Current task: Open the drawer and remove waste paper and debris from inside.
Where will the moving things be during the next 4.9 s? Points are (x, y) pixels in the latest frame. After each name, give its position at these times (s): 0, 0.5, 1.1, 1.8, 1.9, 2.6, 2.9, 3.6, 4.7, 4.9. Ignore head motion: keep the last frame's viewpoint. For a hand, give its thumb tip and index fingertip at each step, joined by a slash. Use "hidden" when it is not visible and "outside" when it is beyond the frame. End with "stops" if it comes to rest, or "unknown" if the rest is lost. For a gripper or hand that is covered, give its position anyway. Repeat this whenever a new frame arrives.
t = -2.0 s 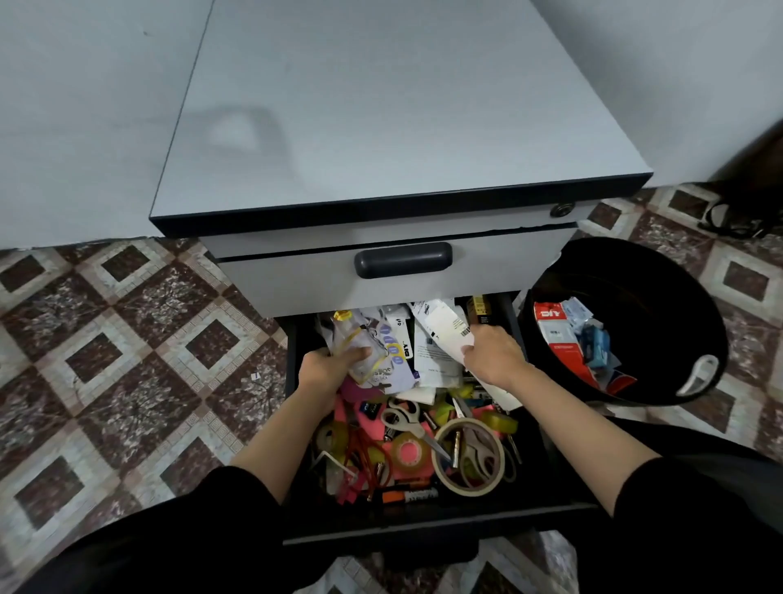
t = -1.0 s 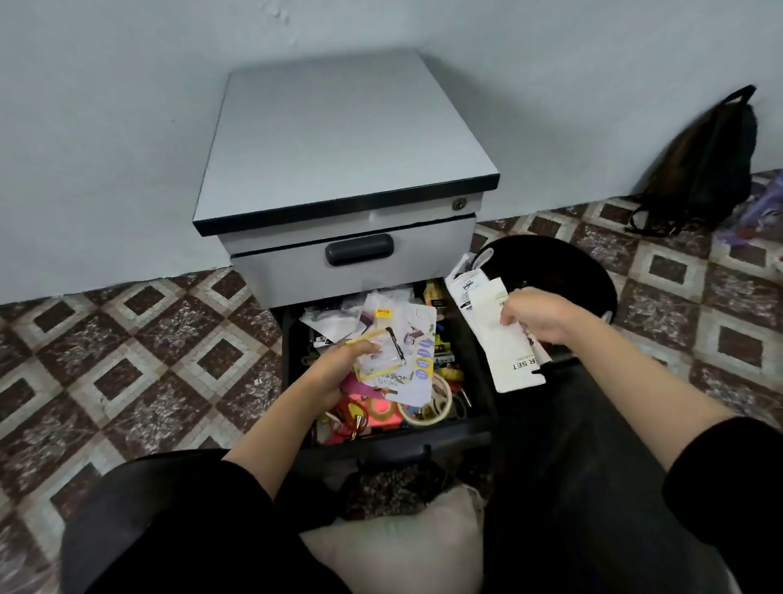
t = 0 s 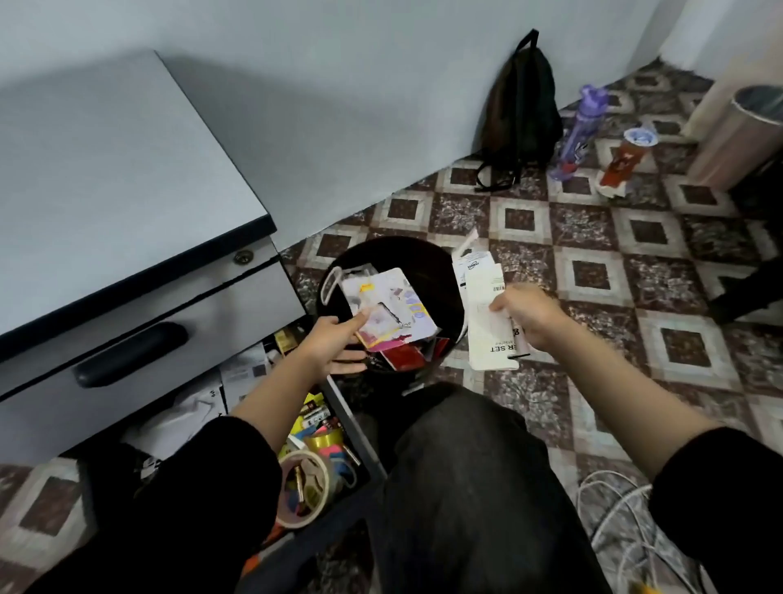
bunch of lilac and yellow packaging: (388, 310) (395, 328) stops
long white packaging cards: (487, 309) (449, 322) (358, 330) stops
bunch of white papers with a purple label: (181, 420) (181, 420) (181, 420) (181, 420) (181, 420) (181, 420) (183, 423) (194, 425) (193, 473) (196, 468)
white stapler package card with barcode: (246, 375) (246, 375) (246, 375) (246, 375) (246, 375) (246, 375) (249, 396) (254, 396) (267, 406) (266, 407)
left hand: (369, 310)/(347, 318) (340, 344)/(327, 352) (288, 352)/(295, 364) (157, 491)/(169, 497) (145, 511)/(159, 518) (155, 448)/(125, 457) (202, 462)/(167, 409) (186, 451)/(182, 406) (211, 544)/(211, 482) (201, 480)/(172, 454)
right hand: (494, 309)/(487, 302) (450, 318)/(456, 309) (406, 318)/(411, 324) (295, 383)/(289, 391) (284, 402)/(278, 410) (262, 397)/(279, 393) (245, 401)/(289, 382) (260, 405)/(282, 393) (294, 396)/(287, 398) (297, 396)/(286, 405)

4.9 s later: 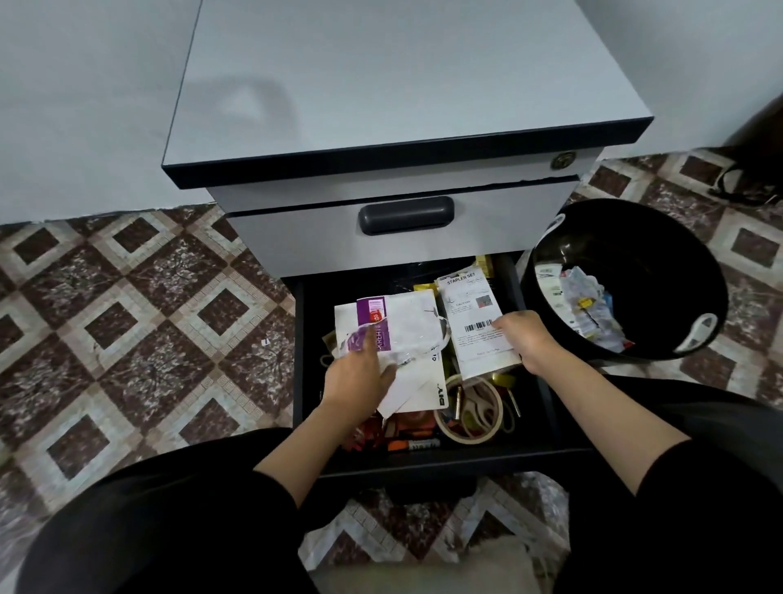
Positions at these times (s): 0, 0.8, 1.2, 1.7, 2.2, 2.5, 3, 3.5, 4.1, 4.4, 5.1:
bunch of white papers with a purple label: (394, 344) (395, 348) (377, 346) (364, 350) (432, 356) (546, 347) (636, 294) (637, 286) (609, 313) stops
white stapler package card with barcode: (476, 322) (480, 325) (484, 317) (494, 321) (555, 311) (675, 305) (760, 320) (720, 321) (656, 307) (607, 280) (588, 288)
left hand: (393, 356)/(370, 322) (376, 339)/(356, 328) (354, 347)/(346, 334) (334, 358)/(329, 340) (385, 357)/(392, 342) (484, 348)/(497, 342) (589, 283)/(609, 275) (602, 275)/(577, 281) (561, 280)/(548, 286) (547, 277)/(542, 284) (468, 308)/(474, 315)
right hand: (496, 325)/(488, 328) (498, 329)/(497, 333) (507, 325)/(500, 329) (525, 334)/(515, 334) (611, 335)/(587, 328) (763, 344)/(739, 340) outside outside/(777, 341) (754, 328)/(724, 321) (694, 296)/(682, 304) (597, 301)/(602, 305)

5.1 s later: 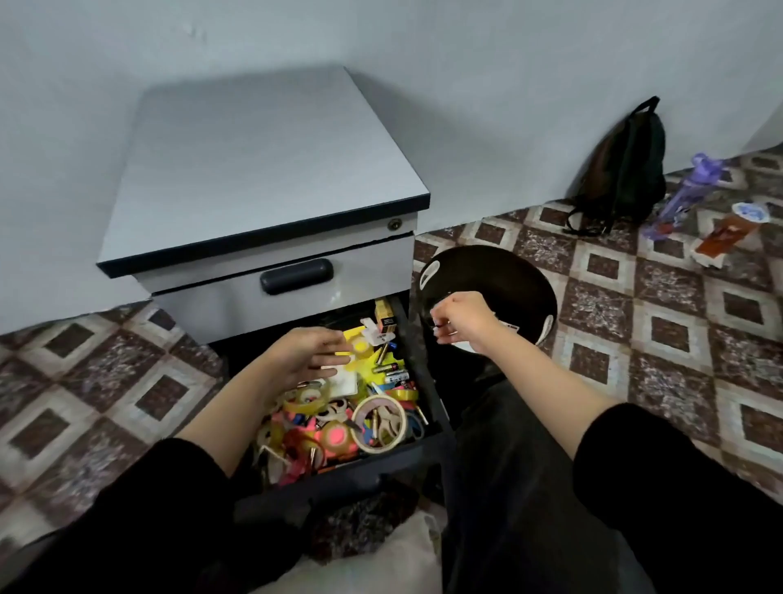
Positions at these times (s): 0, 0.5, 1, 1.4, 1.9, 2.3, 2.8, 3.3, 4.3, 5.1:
clear plastic blister packaging: hidden (306, 346) (306, 346) (306, 346) (302, 347) (305, 357) (294, 388) (272, 404) (298, 395) (452, 323)
small yellow and blue carton: (385, 315) (385, 315) (385, 315) (378, 316) (363, 326) (358, 332) (353, 339) (340, 366) (394, 347) (524, 303)
left hand: (342, 335)/(346, 339) (272, 396)/(279, 403) (288, 379)/(296, 384) (288, 363)/(294, 364) (309, 360)/(311, 364) (309, 361)/(309, 362) (279, 381)/(281, 383) (251, 401)/(238, 394) (258, 381)/(268, 388) (439, 318)/(437, 323)
right hand: (435, 314)/(433, 315) (385, 360)/(382, 366) (375, 355)/(377, 320) (370, 342)/(373, 310) (357, 334)/(371, 315) (358, 341)/(369, 317) (349, 360)/(364, 346) (326, 366)/(348, 358) (387, 335)/(388, 350) (536, 303)/(535, 305)

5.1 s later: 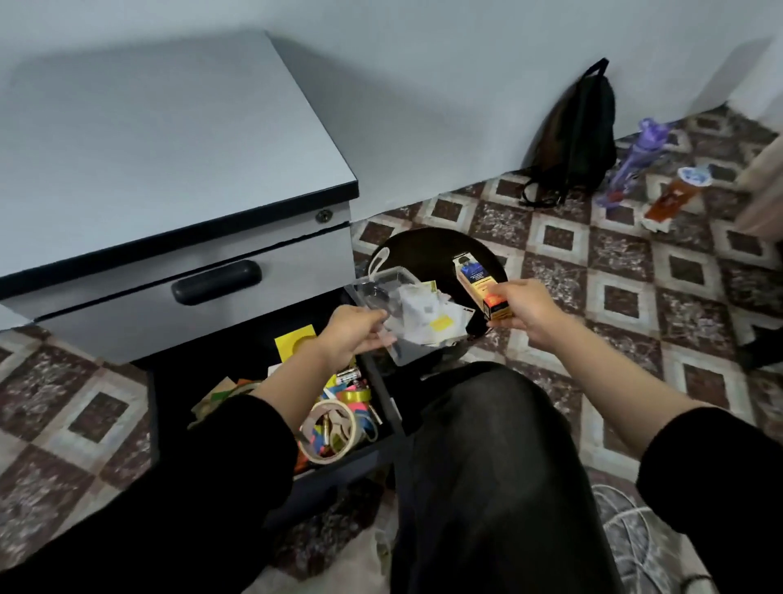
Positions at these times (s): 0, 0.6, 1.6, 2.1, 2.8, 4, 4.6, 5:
clear plastic blister packaging: (407, 314) (436, 318) stops
small yellow and blue carton: (481, 287) (474, 302) (423, 306) stops
small white tag card: (337, 344) (337, 344) (337, 344) (330, 348) hidden (345, 421) (339, 386) (335, 362)
small white-rimmed clear package: (216, 483) (216, 483) (216, 483) (216, 483) (227, 483) (234, 424) (231, 420) (240, 408)
cream masking tape roll: (328, 431) (328, 431) (328, 431) (328, 431) (328, 431) (333, 434) (308, 409) (309, 408)
left hand: (386, 314)/(385, 319) (376, 318)/(364, 329) (190, 391)/(206, 390) (218, 453)/(224, 441) (238, 467)/(238, 471) (234, 408)/(239, 417) (227, 405)/(231, 415) (233, 401)/(234, 403)
right hand: (488, 291)/(487, 292) (480, 306)/(484, 303) (348, 348)/(342, 354) (323, 360)/(314, 337) (341, 365)/(325, 345) (321, 416)/(335, 414) (299, 386)/(308, 388) (326, 350)/(335, 361)

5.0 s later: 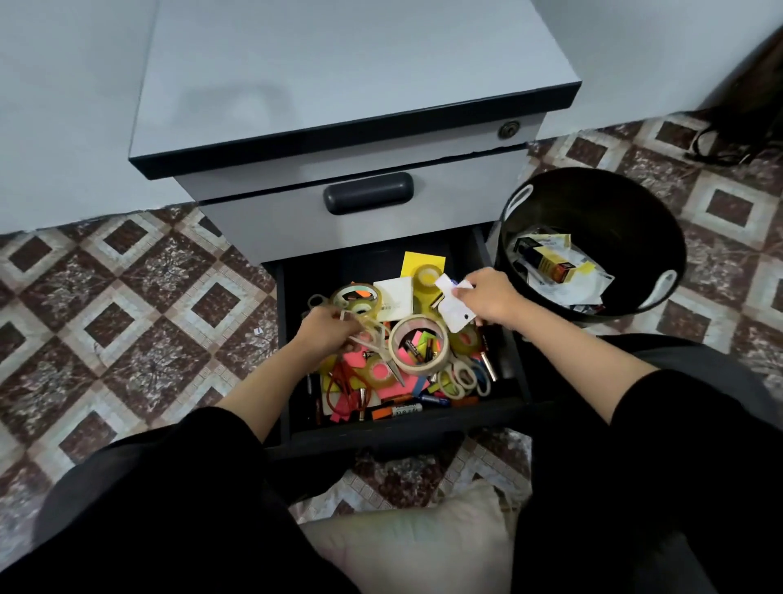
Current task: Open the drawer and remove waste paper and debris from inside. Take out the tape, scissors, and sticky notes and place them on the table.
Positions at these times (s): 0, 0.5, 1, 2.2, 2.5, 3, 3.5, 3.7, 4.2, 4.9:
small white tag card: (453, 305) (593, 248) (648, 256) hidden hidden hidden hidden hidden hidden hidden
small white-rimmed clear package: (363, 333) (493, 286) (597, 255) hidden hidden hidden hidden hidden hidden hidden
cream masking tape roll: (418, 344) (418, 344) (418, 344) (418, 344) (418, 344) (418, 344) (424, 348) (424, 346) (409, 290) (382, 71)
large thin yellowish tape roll: (357, 301) (357, 301) (357, 301) (357, 301) (357, 301) (357, 301) (353, 305) (361, 318) (305, 272) (233, 78)
left hand: (356, 324)/(356, 326) (477, 287)/(478, 292) (571, 270)/(578, 272) (423, 310)/(443, 315) (357, 352)/(371, 360) (322, 370)/(328, 362) (362, 331)/(357, 313) (368, 335)/(353, 332) (304, 300)/(297, 298) (231, 113)/(222, 103)
right hand: (456, 291)/(464, 305) (600, 250)/(619, 254) (667, 274)/(655, 263) (537, 271)/(524, 270) (457, 327)/(451, 320) (436, 374)/(433, 351) (429, 367)/(434, 357) (429, 364)/(439, 362) (415, 320)/(420, 309) (397, 125)/(403, 97)

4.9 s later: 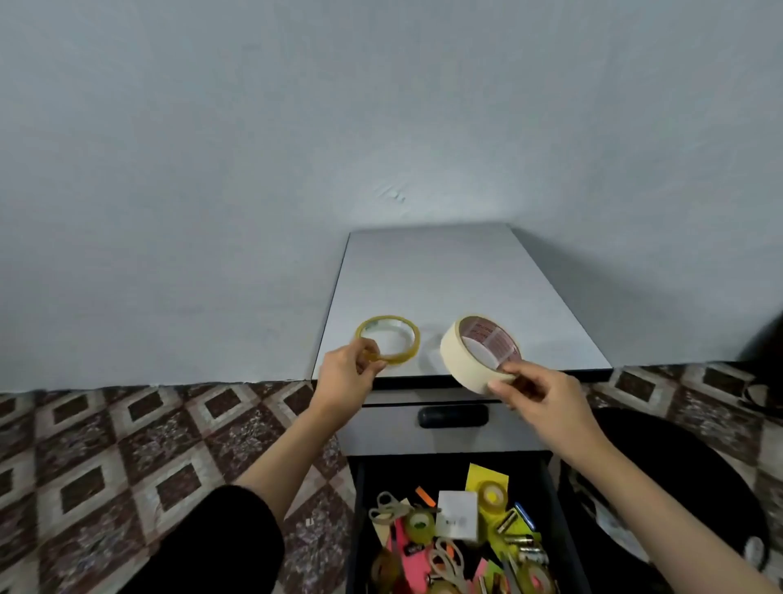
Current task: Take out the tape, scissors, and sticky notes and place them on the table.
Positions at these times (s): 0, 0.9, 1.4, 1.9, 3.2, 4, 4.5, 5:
cream masking tape roll: (481, 354) (445, 305) (403, 279) (395, 282) stops
large thin yellowish tape roll: (387, 339) (393, 300) stops
small yellowish tape roll: (420, 525) (420, 525) (420, 525) (420, 525) (420, 525) (418, 521) (415, 544) (403, 497)
small yellowish tape roll: (443, 589) (443, 589) (443, 589) (443, 589) (443, 589) outside outside (468, 522)
left hand: (380, 357)/(376, 351) (376, 311)/(364, 294) (372, 315)/(362, 297) (372, 316)/(362, 298) (382, 473)/(386, 458) (416, 531)/(419, 492) (422, 548)/(410, 511) (426, 517)/(406, 475)
right hand: (489, 385)/(492, 367) (448, 324)/(450, 315) (408, 290)/(408, 283) (399, 290)/(401, 284) (462, 454)/(458, 459) outside/(427, 552) outside/(443, 553) (459, 545)/(469, 502)

